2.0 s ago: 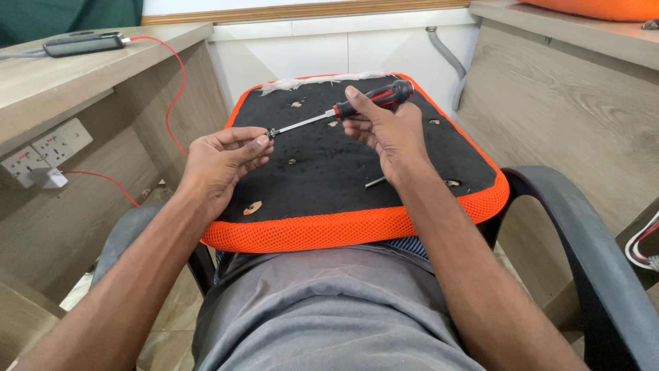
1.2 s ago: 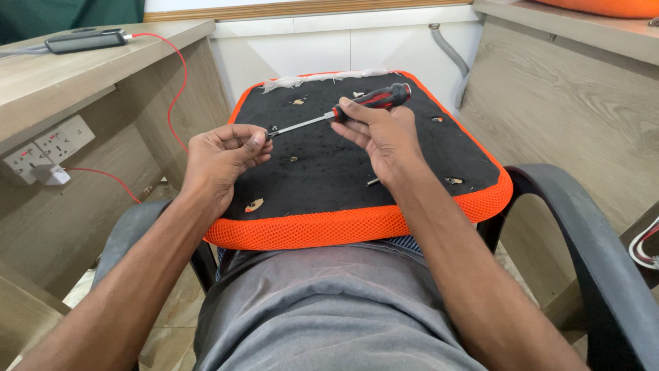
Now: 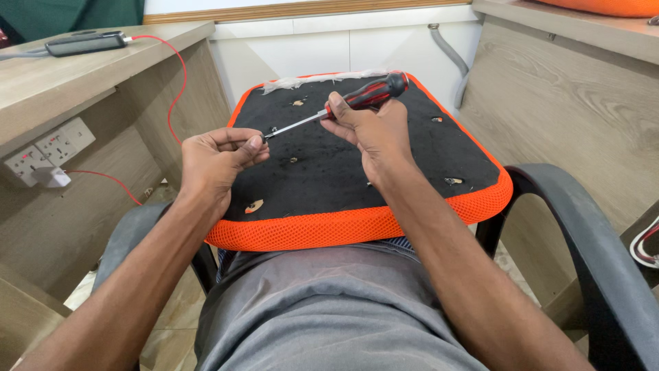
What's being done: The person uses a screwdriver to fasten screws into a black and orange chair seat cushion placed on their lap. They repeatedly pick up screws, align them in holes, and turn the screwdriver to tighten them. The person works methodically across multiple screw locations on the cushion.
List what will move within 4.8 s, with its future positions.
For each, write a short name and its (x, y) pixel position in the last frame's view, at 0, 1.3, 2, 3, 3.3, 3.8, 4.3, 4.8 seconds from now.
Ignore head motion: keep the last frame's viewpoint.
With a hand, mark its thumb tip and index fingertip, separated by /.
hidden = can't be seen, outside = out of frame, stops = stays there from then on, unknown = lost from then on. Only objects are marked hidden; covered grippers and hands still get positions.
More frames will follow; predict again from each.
red and black screwdriver: (338, 107) (368, 150) (362, 146) stops
dark screw: (262, 139) (356, 130) hidden hidden hidden hidden hidden hidden
left hand: (259, 138)/(259, 137) (357, 121)/(354, 125) (381, 126)/(372, 121) (398, 117)/(392, 115) (401, 110)/(397, 108) (403, 111)/(397, 108) (395, 110)/(391, 106) (392, 101)/(376, 72)
right hand: (333, 98)/(340, 100) (367, 124)/(384, 137) (430, 94)/(428, 88) (637, 2)/(643, 3) outside/(647, 3) outside outside (389, 88)/(385, 83)

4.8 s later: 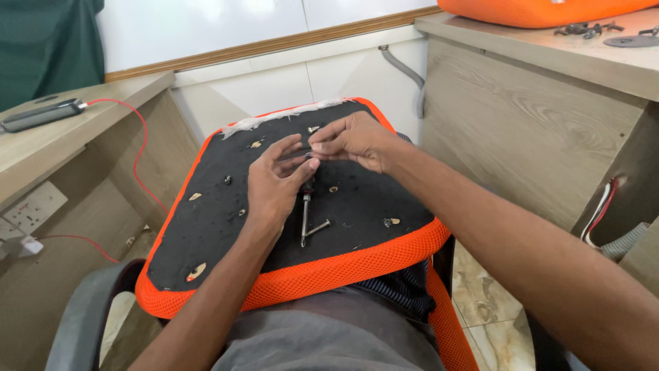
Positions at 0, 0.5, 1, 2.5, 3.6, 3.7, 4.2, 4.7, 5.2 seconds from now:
left hand: (316, 163)/(299, 137) (308, 170)/(302, 158) (308, 170)/(306, 160) (297, 168)/(295, 168) (300, 171)/(299, 169) (301, 169)/(299, 164) (299, 167)/(298, 163) (287, 166)/(290, 172) (284, 173)/(286, 179)
right hand: (318, 145)/(314, 141) (314, 160)/(311, 161) (316, 157)/(314, 159) (308, 163)/(306, 163) (310, 163)/(310, 163) (309, 162)/(310, 162) (304, 161)/(303, 162) (301, 169)/(298, 168) (299, 172)/(296, 170)

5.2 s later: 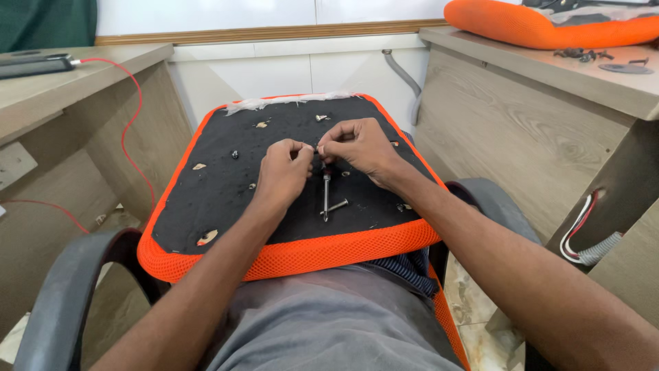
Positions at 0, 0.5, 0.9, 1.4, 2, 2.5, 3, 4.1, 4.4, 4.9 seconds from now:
dark screw: (314, 151) (305, 153) (298, 154) (297, 154) (295, 160) hidden hidden hidden hidden hidden
left hand: (309, 149)/(307, 155) (299, 149)/(302, 155) (295, 153)/(298, 155) (286, 147)/(295, 150) (293, 158)/(301, 167) (301, 180)/(300, 170) (289, 158)/(286, 145) (205, 252)/(207, 242) (207, 246)/(207, 236) (263, 218)/(264, 210)
right hand: (325, 149)/(322, 147) (305, 151)/(307, 152) (303, 150)/(304, 152) (306, 146)/(308, 149) (304, 149)/(302, 149) (309, 148)/(310, 147) (300, 158)/(293, 150) (452, 54)/(449, 57) (432, 72)/(435, 74) (285, 160)/(281, 160)

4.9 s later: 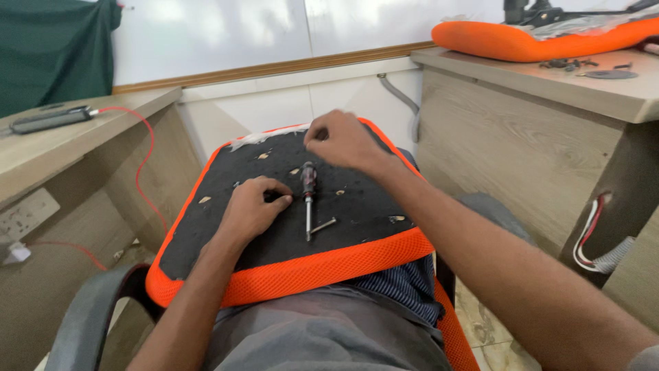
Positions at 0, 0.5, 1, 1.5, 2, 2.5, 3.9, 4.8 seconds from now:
red and black screwdriver: (309, 197) (319, 181) (351, 166) (361, 139) (363, 137) (361, 136) (422, 132) (457, 157)
black and orange seat cushion: (297, 201) (297, 201) (297, 201) (297, 201) (297, 201) (297, 201) (297, 201) (333, 165)
dark screw: hidden hidden hidden (250, 183) (245, 207) hidden (233, 202) (233, 202)
left hand: (287, 201)/(287, 193) (290, 172)/(283, 164) (276, 151)/(274, 151) (245, 174)/(253, 167) (241, 202)/(246, 195) (244, 210)/(247, 186) (386, 194)/(378, 189) (216, 150)/(208, 155)
right hand: (313, 143)/(309, 143) (309, 166)/(302, 154) (337, 148)/(354, 149) (349, 117)/(346, 120) (354, 118)/(354, 111) (352, 119)/(355, 109) (438, 106)/(436, 112) (436, 153)/(460, 164)

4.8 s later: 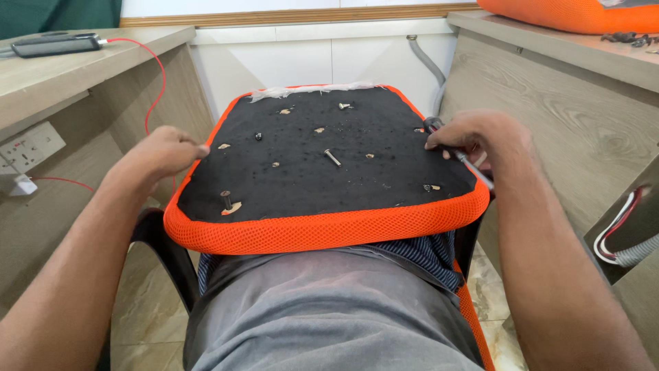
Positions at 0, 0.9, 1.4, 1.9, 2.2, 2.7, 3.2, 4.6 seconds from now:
red and black screwdriver: (453, 150) (357, 75) (292, 80) (266, 82) (262, 83) (249, 84) (251, 85) (245, 95)
black and orange seat cushion: (323, 163) (333, 154) (319, 150) stops
dark screw: (227, 200) (227, 200) (264, 182) stops
left hand: (208, 151)/(201, 156) (227, 159)/(216, 174) (253, 180)/(256, 168) (262, 184)/(260, 170) (261, 186)/(258, 171) (259, 186)/(257, 172) (256, 169)/(263, 168) (260, 166)/(264, 164)
right hand: (432, 147)/(457, 157) (332, 74)/(343, 81) (274, 37)/(285, 65) (240, 42)/(248, 68) (232, 41)/(243, 66) (230, 79)/(231, 70) (255, 91)/(236, 94) (251, 125)/(237, 122)

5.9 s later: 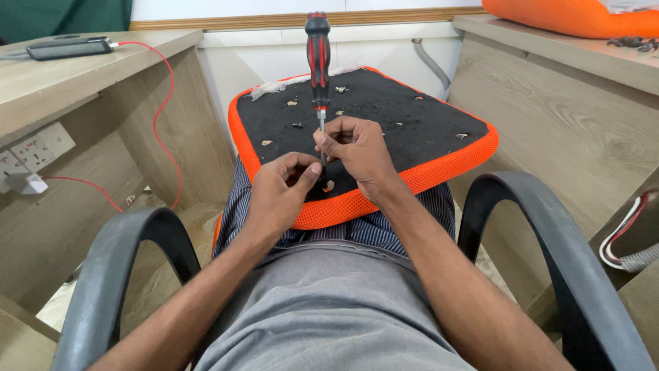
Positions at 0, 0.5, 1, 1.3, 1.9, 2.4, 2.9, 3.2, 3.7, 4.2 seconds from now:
red and black screwdriver: (320, 99) (315, 101) (325, 102) (338, 100) (350, 103) (329, 98) (329, 101) (329, 99) (326, 99) (320, 100)
right hand: (316, 135)/(317, 138) (312, 136)/(311, 135) (317, 136)/(314, 136) (314, 135)/(322, 138) (343, 121)/(316, 115) (326, 132)/(318, 130) (325, 131)/(319, 130) (321, 132)/(320, 131) (322, 132)/(310, 128) (315, 136)/(316, 133)

